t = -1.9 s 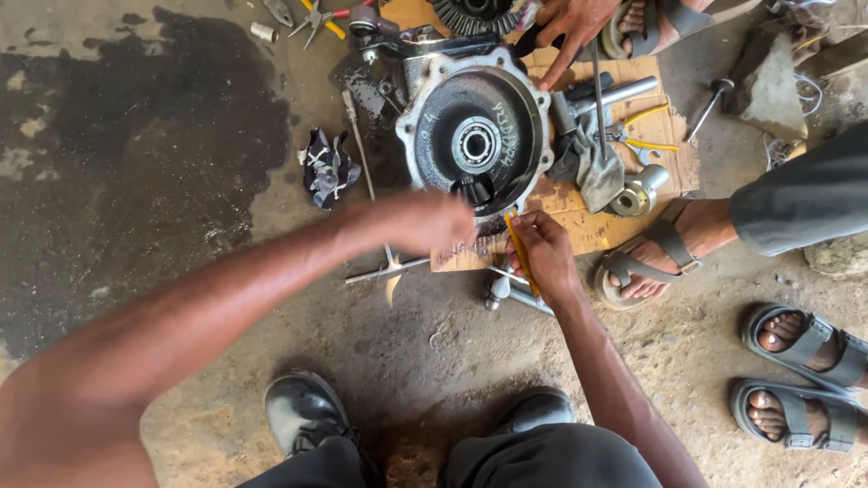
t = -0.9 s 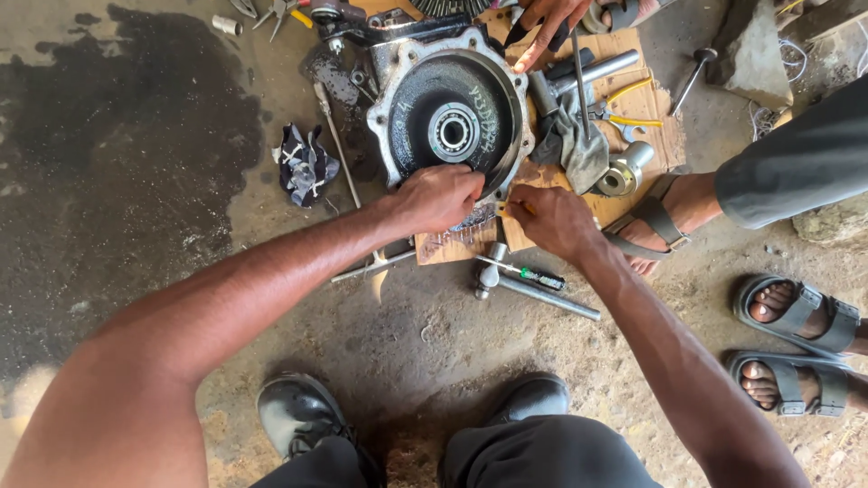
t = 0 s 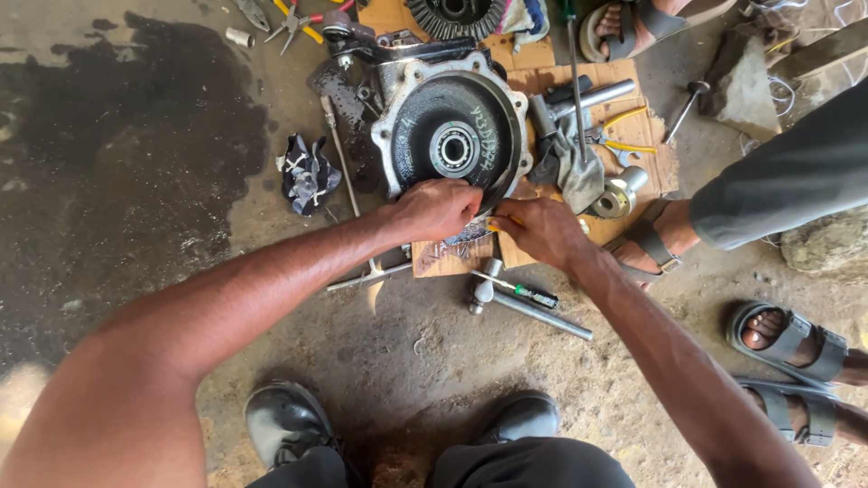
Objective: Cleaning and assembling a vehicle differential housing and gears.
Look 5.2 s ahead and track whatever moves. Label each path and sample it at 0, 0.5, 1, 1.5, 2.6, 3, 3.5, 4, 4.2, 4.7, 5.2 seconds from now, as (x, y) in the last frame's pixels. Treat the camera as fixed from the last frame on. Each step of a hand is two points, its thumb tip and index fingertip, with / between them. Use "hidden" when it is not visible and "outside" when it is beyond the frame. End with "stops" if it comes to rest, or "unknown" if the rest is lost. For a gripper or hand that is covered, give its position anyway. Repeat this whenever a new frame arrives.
yellow utility knife: (496, 225) (492, 229) (487, 233) (492, 233) hidden hidden hidden hidden (485, 268) (505, 229) (521, 244)
left hand: (468, 211)/(470, 212) (466, 210)/(469, 213) (467, 209)/(470, 212) (464, 214)/(468, 216) (452, 213)/(469, 217) (460, 213)/(470, 212) (458, 217)/(468, 214) (457, 208)/(468, 210) (451, 246)/(462, 217) (448, 236)/(453, 233) (447, 274)/(445, 268)
right hand: (492, 225)/(500, 220) (486, 227)/(492, 224) (482, 228)/(494, 226) (485, 231)/(490, 226) (487, 226)/(500, 225) (472, 231)/(477, 224) (466, 232)/(470, 223) (440, 257)/(454, 256) (463, 273)/(472, 271) (509, 225)/(514, 228) (507, 227)/(507, 208)

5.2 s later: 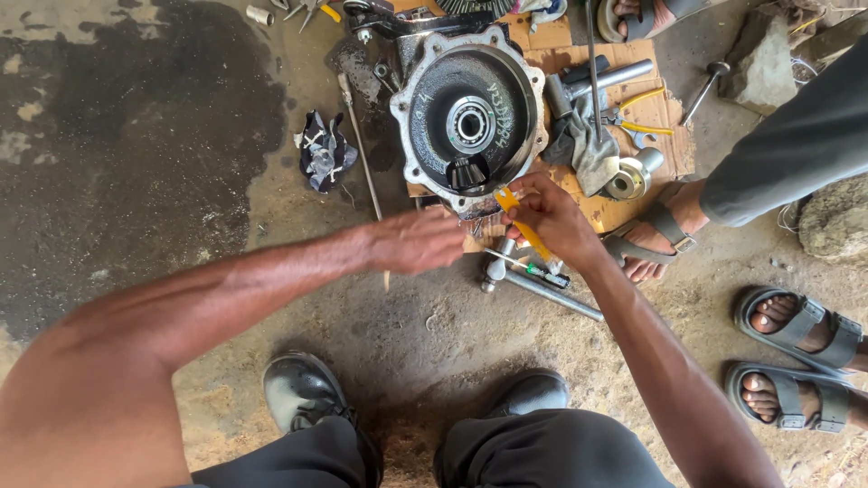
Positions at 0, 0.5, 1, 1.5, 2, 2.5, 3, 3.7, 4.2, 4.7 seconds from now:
yellow utility knife: (526, 228) (511, 206) hidden hidden hidden hidden (518, 212) (505, 229) (566, 218) (551, 163)
left hand: (452, 258)/(450, 252) (460, 198)/(476, 190) (464, 195)/(480, 185) (462, 195)/(481, 189) (460, 192)/(479, 193) (462, 193)/(478, 193) (478, 196)/(476, 174) (484, 220)/(469, 227) (421, 274)/(422, 276) (506, 147)/(516, 146)
right hand: (512, 210)/(512, 191) (506, 203)/(513, 199) (481, 209)/(489, 207) (485, 209)/(490, 202) (493, 206)/(498, 201) (481, 215)/(488, 214) (510, 211)/(520, 216) (499, 233)/(496, 231) (561, 193)/(550, 186) (541, 170)/(550, 152)

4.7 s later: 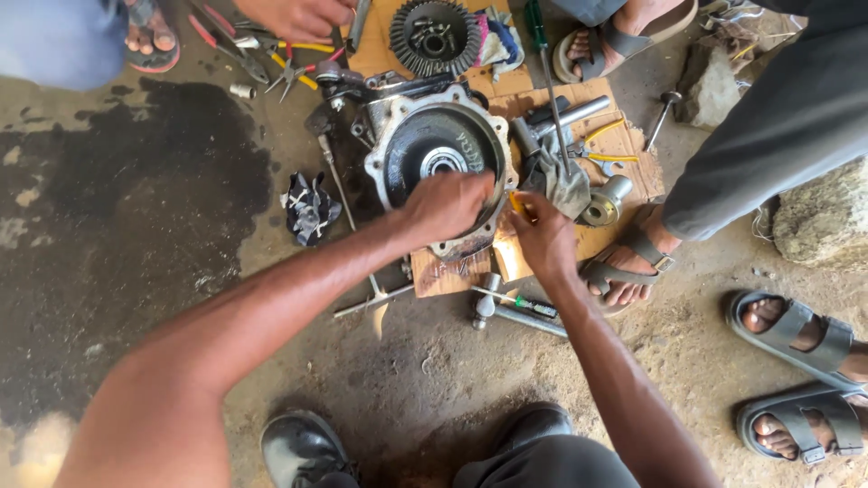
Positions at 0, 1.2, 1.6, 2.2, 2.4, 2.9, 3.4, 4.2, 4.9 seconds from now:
yellow utility knife: (519, 206) (510, 184) (511, 173) (511, 161) (515, 177) (516, 184) (515, 178) (508, 174) (515, 169)
left hand: (475, 196)/(484, 194) (477, 138)/(491, 124) (475, 137)/(491, 122) (476, 141)/(494, 125) (476, 139)/(492, 123) (477, 137)/(494, 122) (477, 134)/(495, 118) (429, 70)/(424, 68) (473, 140)/(490, 133)
right hand: (511, 214)/(518, 196) (515, 196)/(515, 182) (513, 184)/(508, 171) (516, 170)/(510, 159) (519, 187)/(514, 174) (520, 194)/(516, 180) (515, 193)/(513, 179) (510, 186)/(508, 170) (517, 186)/(509, 166)

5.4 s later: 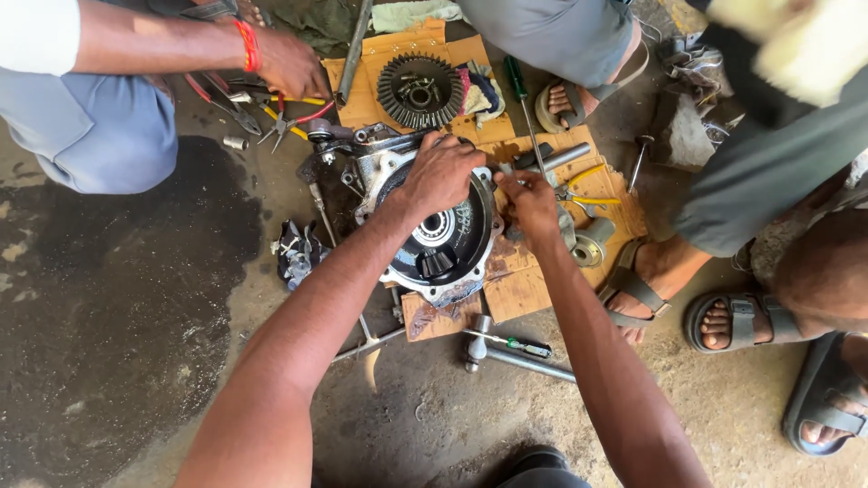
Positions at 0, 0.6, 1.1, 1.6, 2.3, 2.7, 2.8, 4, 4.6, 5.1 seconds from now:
yellow utility knife: (505, 179) (505, 192) (511, 187) (503, 159) (495, 163) (490, 165) (490, 164) (457, 320) (522, 372) (522, 372)
grey cloth rag: (545, 194) (545, 194) (545, 194) (545, 194) (545, 194) (545, 194) (545, 194) (545, 194) (526, 233) (577, 245)
flanged metal cylinder: (591, 243) (591, 243) (591, 243) (591, 243) (591, 243) (591, 243) (591, 243) (591, 243) (610, 266) (626, 286)
left hand: (461, 177)/(480, 166) (462, 174)/(480, 164) (461, 174)/(481, 163) (476, 165)/(477, 168) (385, 84)/(373, 48) (473, 163)/(471, 165) (474, 166)/(472, 167) (441, 255)/(453, 253) (443, 251)/(446, 247) (459, 231)/(466, 228)
right hand: (500, 175)/(508, 177) (509, 195)/(507, 203) (504, 202)/(514, 209) (494, 173)/(496, 174) (491, 171)/(497, 175) (487, 178)/(503, 165) (487, 179)/(501, 168) (463, 321)/(459, 301) (540, 241)/(549, 232) (626, 215)/(622, 218)

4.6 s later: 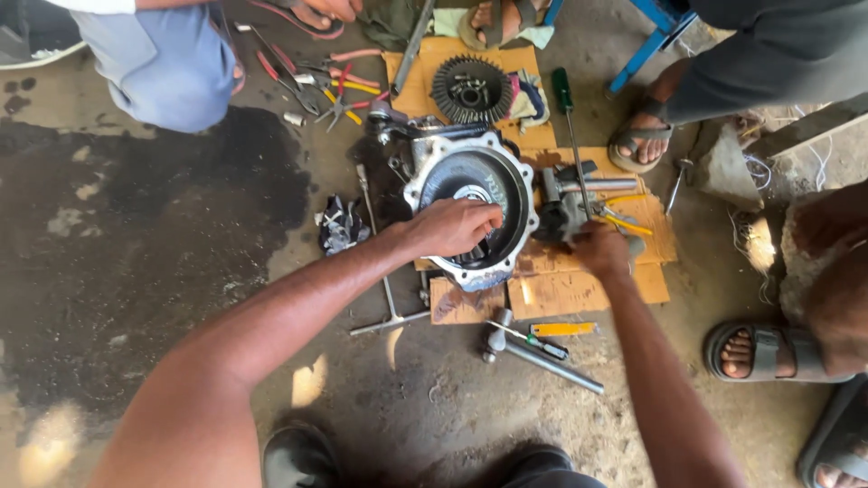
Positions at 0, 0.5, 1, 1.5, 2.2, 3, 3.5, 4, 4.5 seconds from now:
grey cloth rag: (570, 221) (622, 230) (637, 180) (593, 159) (432, 202) (491, 243) (516, 225) (483, 272) (449, 260)
flanged metal cylinder: (650, 262) (665, 279) (683, 243) (703, 201) stops
left hand: (489, 229)/(492, 225) (506, 212)/(512, 210) (510, 204)/(519, 197) (587, 181)/(595, 160) (441, 111)/(461, 115) (456, 176)/(457, 177) (452, 222)/(446, 219) (371, 181)/(372, 174) (416, 180)/(418, 179)
right hand: (576, 240)/(585, 232) (670, 212)/(666, 216) (702, 175)/(680, 172) (606, 160)/(616, 138) (428, 200)/(434, 186) (488, 229)/(491, 222) (508, 207)/(507, 204) (463, 248)/(468, 245) (436, 219)/(440, 221)

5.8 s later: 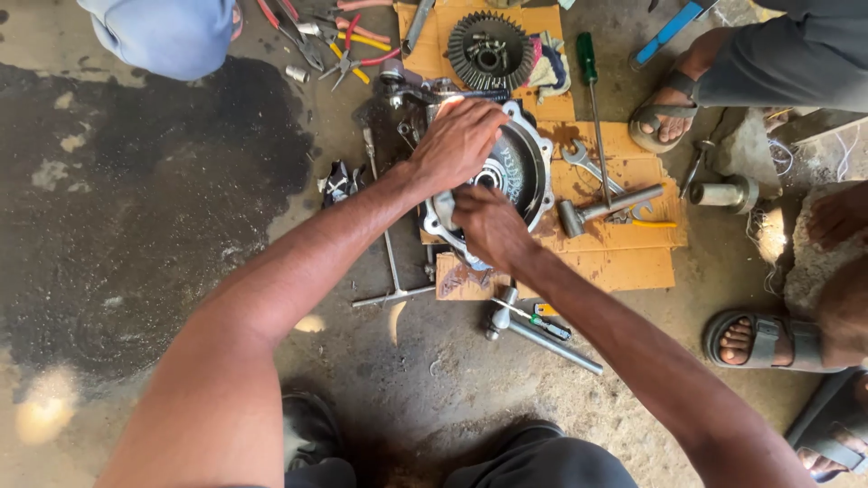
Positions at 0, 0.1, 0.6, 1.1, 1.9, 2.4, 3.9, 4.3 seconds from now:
grey cloth rag: (449, 211) (456, 219) (456, 228) (590, 169) (537, 230) (507, 252) (535, 260) (560, 232)
left hand: (495, 133)/(501, 117) (493, 137)/(501, 120) (493, 133)/(497, 115) (497, 140)/(504, 117) (492, 142)/(502, 117) (504, 174)/(519, 158) (509, 201)/(526, 186) (513, 208)/(527, 195)
right hand: (488, 220)/(464, 223) (484, 239)/(470, 236) (498, 250)/(476, 235) (595, 191)/(619, 189) (552, 252)/(531, 234) (519, 237)/(520, 233) (530, 226)/(527, 221) (583, 198)/(577, 196)

